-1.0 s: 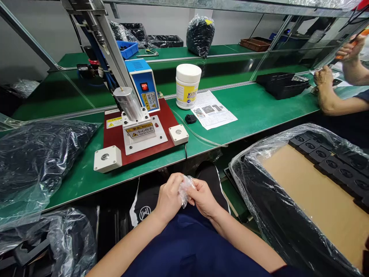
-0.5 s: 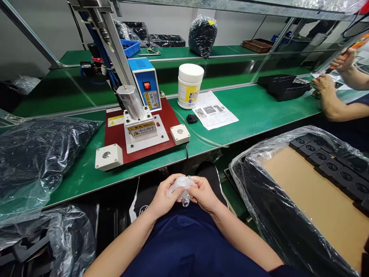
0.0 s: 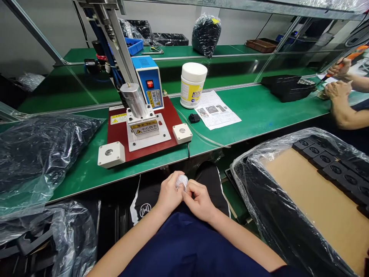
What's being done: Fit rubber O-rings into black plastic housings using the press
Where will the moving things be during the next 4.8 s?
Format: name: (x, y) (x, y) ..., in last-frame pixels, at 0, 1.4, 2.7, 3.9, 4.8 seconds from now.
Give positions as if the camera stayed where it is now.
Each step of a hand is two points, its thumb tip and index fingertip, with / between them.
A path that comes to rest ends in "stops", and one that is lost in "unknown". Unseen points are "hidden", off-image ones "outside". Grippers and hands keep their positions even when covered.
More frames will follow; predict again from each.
black ribbed plastic housing: hidden hidden outside (144, 185) (146, 188)
left hand: (179, 186)/(185, 177) (165, 184)/(167, 179) outside (128, 190)/(131, 169) (131, 189)/(137, 169)

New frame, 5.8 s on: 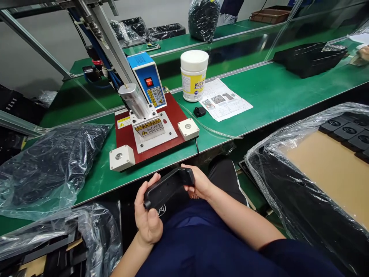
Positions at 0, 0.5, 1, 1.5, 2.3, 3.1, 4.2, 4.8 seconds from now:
black ribbed plastic housing: (169, 187) (171, 178) (176, 179) (130, 122) (118, 81) (103, 87) stops
left hand: (152, 207)/(144, 184) (147, 186)/(157, 173) (157, 182)/(166, 175) (128, 140)/(109, 112) (103, 86)/(115, 84) (66, 183)/(61, 174) unknown
right hand: (180, 164)/(182, 175) (188, 162)/(184, 168) (192, 163)/(186, 165) (159, 134)/(155, 101) (140, 95)/(137, 80) (199, 153)/(200, 146) (182, 177)/(180, 175) (179, 183)/(176, 180)

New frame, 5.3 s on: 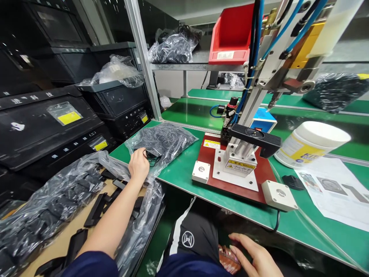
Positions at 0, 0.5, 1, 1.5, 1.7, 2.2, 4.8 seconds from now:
black rubber O-ring: (145, 154) (212, 196) (263, 134) (252, 133) (248, 132) (256, 136) (256, 136)
left hand: (144, 154)/(146, 150) (199, 189)/(204, 192) (221, 200)/(230, 191) (213, 197)/(222, 196) (214, 198)/(222, 197) (203, 183)/(208, 175) outside
right hand: (232, 247)/(228, 238) (229, 226)/(228, 206) (276, 146)/(267, 140) (252, 140)/(253, 129) (245, 144)/(246, 131) (287, 194)/(288, 182) unknown

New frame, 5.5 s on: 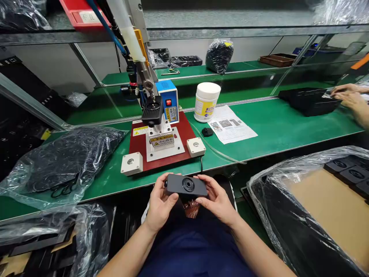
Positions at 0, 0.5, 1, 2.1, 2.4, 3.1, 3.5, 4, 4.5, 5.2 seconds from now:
black ribbed plastic housing: (153, 112) (153, 112) (153, 112) (153, 112) (153, 112) (155, 111) (155, 113) (159, 112) (157, 152) (108, 113)
black plastic cover with round recess: (187, 185) (183, 191) (191, 197) (160, 126) (164, 103) (164, 110) (162, 112) (162, 107) (160, 143) (109, 111)
left hand: (177, 193)/(171, 175) (170, 186)/(179, 180) (184, 197)/(187, 186) (127, 129)/(128, 105) (131, 91)/(140, 87) (134, 93)/(144, 93) (134, 95)/(144, 94) (128, 88)/(146, 93) (125, 141)/(137, 124) (105, 110)/(101, 109)
right hand: (197, 201)/(197, 177) (185, 205)/(192, 182) (190, 187)/(191, 191) (156, 134)/(158, 107) (156, 101)/(160, 86) (158, 105)/(155, 96) (161, 104)/(157, 98) (159, 111)/(167, 92) (164, 140)/(164, 116) (170, 171)/(171, 176)

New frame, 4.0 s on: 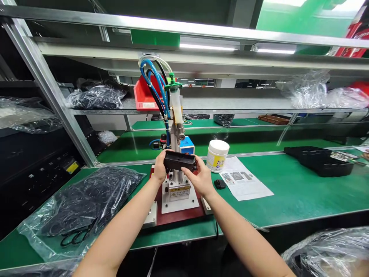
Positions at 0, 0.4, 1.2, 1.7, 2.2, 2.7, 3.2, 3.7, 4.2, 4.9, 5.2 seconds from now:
black ribbed plastic housing: (179, 166) (176, 207) (133, 157) (149, 150) (153, 150) stops
black plastic cover with round recess: (180, 159) (175, 195) (133, 155) (149, 149) (153, 148) stops
black ribbed plastic housing: hidden hidden hidden hidden hidden outside outside outside (109, 270) (175, 249) (176, 275)
left hand: (163, 151)/(172, 153) (160, 199)/(166, 180) (133, 157)/(130, 155) (152, 151)/(146, 146) (96, 182)/(97, 179) outside outside unknown
right hand: (183, 169)/(189, 155) (189, 201)/(188, 177) (183, 231)/(182, 238) unknown

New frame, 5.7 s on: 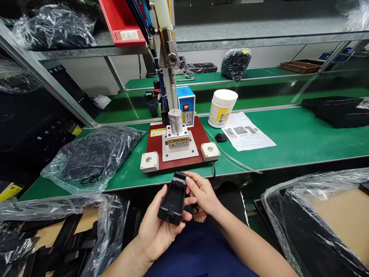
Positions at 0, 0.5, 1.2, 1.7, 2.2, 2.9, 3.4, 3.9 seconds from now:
black ribbed plastic housing: (174, 199) (176, 194) (171, 197) (178, 200) (179, 202) (174, 142) (174, 110) (174, 112)
left hand: (168, 187)/(189, 191) (170, 192)/(183, 191) (169, 193)/(182, 191) (173, 187)/(181, 189) (175, 187)/(175, 175) (168, 157)/(164, 139) (163, 105)/(165, 99) (162, 107)/(166, 104)
right hand: (185, 178)/(180, 176) (190, 179)/(187, 192) (188, 182)/(181, 179) (188, 182)/(182, 179) (191, 181)/(184, 177) (193, 142)/(194, 125) (182, 118)/(185, 103) (182, 120)/(181, 108)

